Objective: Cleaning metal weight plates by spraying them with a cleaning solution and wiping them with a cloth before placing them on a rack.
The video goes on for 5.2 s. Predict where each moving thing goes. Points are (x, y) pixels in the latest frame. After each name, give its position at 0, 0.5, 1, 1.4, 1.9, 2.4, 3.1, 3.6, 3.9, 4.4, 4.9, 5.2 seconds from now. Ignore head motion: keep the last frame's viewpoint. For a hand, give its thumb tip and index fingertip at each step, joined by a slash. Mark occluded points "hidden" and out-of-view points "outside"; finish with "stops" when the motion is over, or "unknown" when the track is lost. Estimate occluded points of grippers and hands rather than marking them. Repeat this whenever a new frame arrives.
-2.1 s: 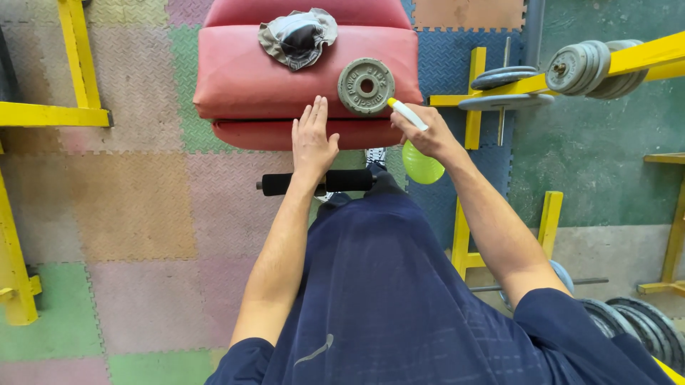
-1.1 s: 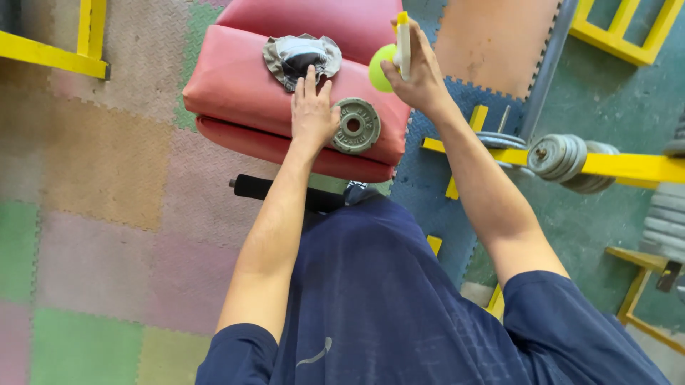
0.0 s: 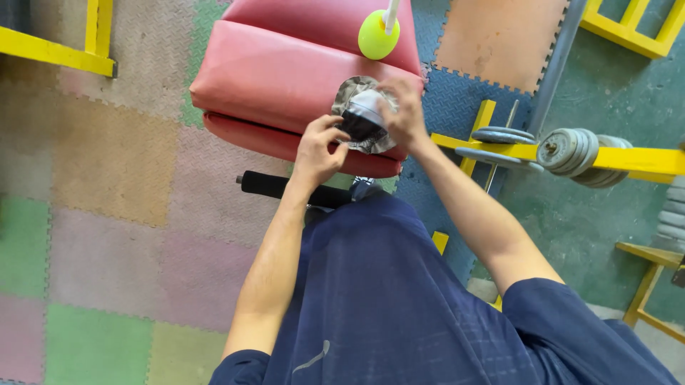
crumpled gray cloth: (364, 113) (352, 124) (346, 120) (362, 147) (332, 118) (358, 153) (381, 132) (391, 161) (379, 128) (357, 137) (376, 107) (374, 135)
small gray weight plate: (352, 127) (352, 127) (352, 127) (352, 127) (352, 127) (352, 127) (351, 124) (358, 113) (352, 124) (353, 123) (356, 128) (356, 129)
left hand: (345, 146)/(349, 135) (322, 155)/(319, 105) (320, 162)/(314, 105) (326, 162)/(312, 104) (327, 158)/(303, 98) (327, 155)/(312, 100) (350, 160)/(360, 124) (355, 129)/(358, 96) (341, 126)/(327, 104) (327, 156)/(322, 117) (328, 159)/(325, 116) (346, 158)/(324, 118)
right hand: (378, 100)/(379, 87) (348, 145)/(336, 128) (338, 126)/(335, 116) (354, 148)/(358, 136) (335, 124)/(325, 109) (354, 171)/(338, 156) (382, 144)/(377, 131) (396, 153)/(391, 140) (382, 128)/(383, 107) (353, 154)/(337, 138) (362, 111)/(352, 101) (375, 150)/(373, 141)

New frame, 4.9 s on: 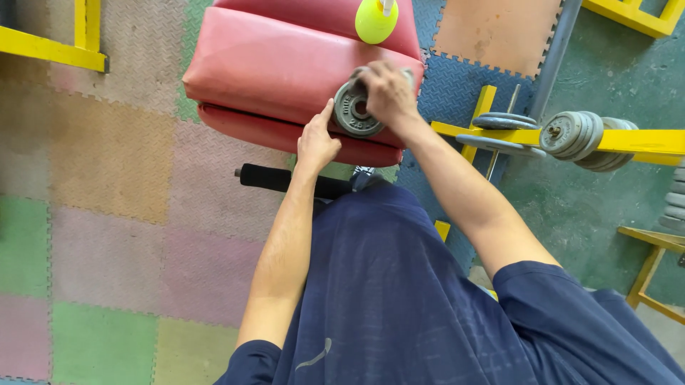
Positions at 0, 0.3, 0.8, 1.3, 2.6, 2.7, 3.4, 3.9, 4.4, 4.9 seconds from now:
crumpled gray cloth: (383, 81) (382, 110) (341, 92) (371, 95) (206, 52) stops
small gray weight plate: (361, 108) (361, 108) (348, 104) (354, 108) (296, 132) (291, 134) (397, 191) (473, 212) (523, 164) (519, 99)
left hand: (333, 141)/(329, 97) (352, 139)/(328, 99) (346, 135)/(310, 102) (347, 139)/(306, 102) (296, 151)/(277, 108) (293, 152)/(276, 106) (379, 179)/(393, 140) (449, 196)/(443, 163) (493, 151)/(476, 133) (483, 101)/(467, 93)
right hand: (367, 89)/(356, 79) (381, 129)/(380, 120) (333, 109)/(322, 99) (368, 102)/(371, 85) (317, 122)/(321, 106) (314, 127)/(319, 111) (403, 202)/(425, 189) (456, 216)/(476, 203) (494, 172)/(509, 158) (475, 128)/(494, 120)

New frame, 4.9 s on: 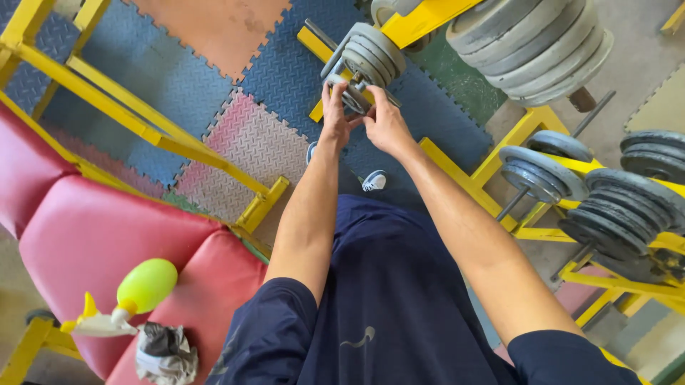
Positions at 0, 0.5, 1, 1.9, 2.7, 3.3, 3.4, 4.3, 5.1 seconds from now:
small gray weight plate: (349, 95) (340, 82) (336, 92) (254, 138) stops
medium gray-green weight plate: hidden hidden hidden hidden hidden (630, 175) (630, 175) (668, 206) (678, 304)
left hand: (343, 84)/(330, 79) (331, 77)/(321, 73) (326, 81)/(321, 81) (421, 164)/(404, 154) (531, 202)/(513, 188) (609, 186)/(599, 157) (617, 189)/(609, 158) (630, 197)/(613, 177) (576, 271)/(563, 252)
right hand: (368, 115)/(371, 86) (353, 114)/(360, 99) (355, 122)/(356, 106) (448, 200)/(448, 190) (564, 239)/(568, 226) (619, 214)/(643, 208) (622, 210)/(650, 204) (634, 210)/(626, 205) (626, 297)/(617, 283)

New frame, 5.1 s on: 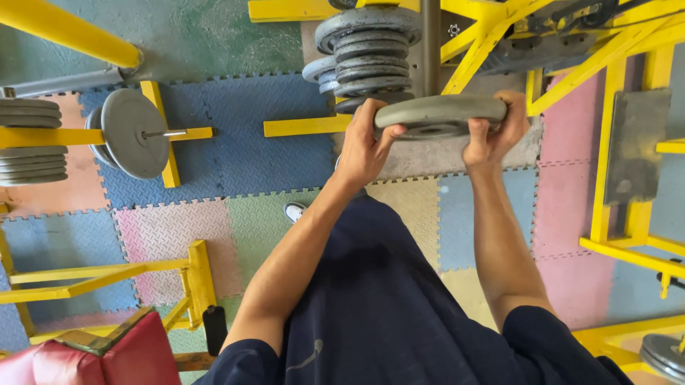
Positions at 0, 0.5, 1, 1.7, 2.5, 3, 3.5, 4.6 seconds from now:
medium gray-green weight plate: (440, 113) (374, 154) (388, 147) (376, 118) (387, 132) stops
large dark gray Sports Authority weight plate: hidden hidden hidden hidden hidden (408, 6) outside (447, 98)
left hand: (405, 124)/(387, 110) (354, 150)/(351, 137) (372, 135)/(365, 134) (360, 120)/(346, 118) (326, 95)/(301, 98) (388, 20)/outside outside (393, 113)/(387, 99)
right hand: (478, 121)/(493, 102) (390, 155)/(413, 139) (399, 154)/(410, 140) (394, 131)/(399, 116) (412, 93)/(414, 85) (476, 5)/outside unknown

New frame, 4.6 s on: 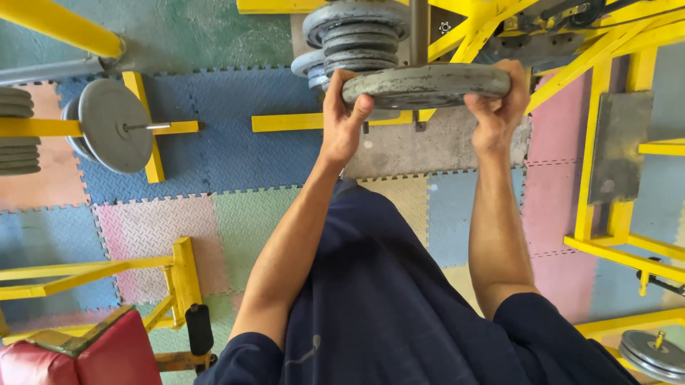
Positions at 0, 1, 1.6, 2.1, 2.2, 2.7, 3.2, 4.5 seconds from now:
large dark gray Sports Authority weight plate: (426, 86) (316, 191) (222, 208) (139, 206) (122, 217) (86, 250) (80, 242) (86, 244)
left hand: (369, 101)/(363, 87) (238, 209)/(250, 209) (134, 266)/(164, 274) (64, 287)/(112, 279) (57, 299)/(104, 289) (37, 325)/(81, 308) (63, 288)/(71, 286) (90, 262)/(51, 279)
right hand: (467, 93)/(488, 83) (334, 196)/(343, 180) (193, 204)/(212, 188) (63, 205)/(87, 185) (43, 222)/(65, 202) (23, 255)/(18, 240) (34, 259)/(16, 247) (36, 256)/(19, 238)

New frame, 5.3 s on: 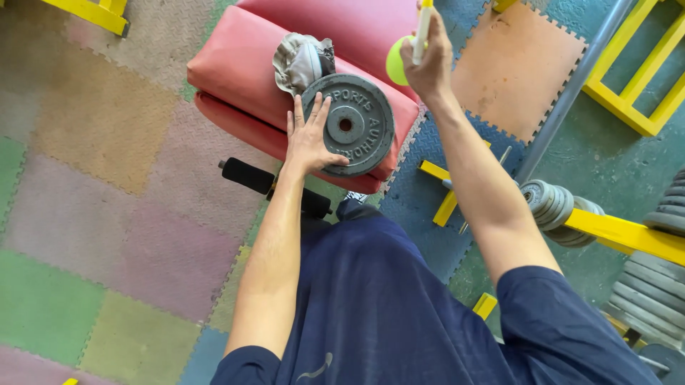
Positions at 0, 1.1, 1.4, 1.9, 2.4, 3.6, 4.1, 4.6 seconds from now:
yellow-green spray bottle: (408, 56) (378, 208) (392, 152) (390, 40) (379, 40) (345, 30) stops
crumpled gray cloth: (303, 62) (303, 62) (303, 62) (303, 62) (303, 62) (317, 112) (320, 98) (334, 150)
left hand: (345, 166)/(326, 98) (301, 139)/(290, 100) (331, 138)/(319, 96) (343, 139)/(337, 109) (318, 90)/(301, 65) (297, 96)/(304, 100) (300, 136)/(275, 95) (283, 120)/(277, 94)
right hand: (407, 39)/(423, 5) (379, 162)/(382, 166) (395, 135)/(408, 111) (382, 44)/(406, 1) (378, 50)/outside (328, 122)/(343, 91) (308, 105)/(313, 74) (318, 165)/(314, 141)

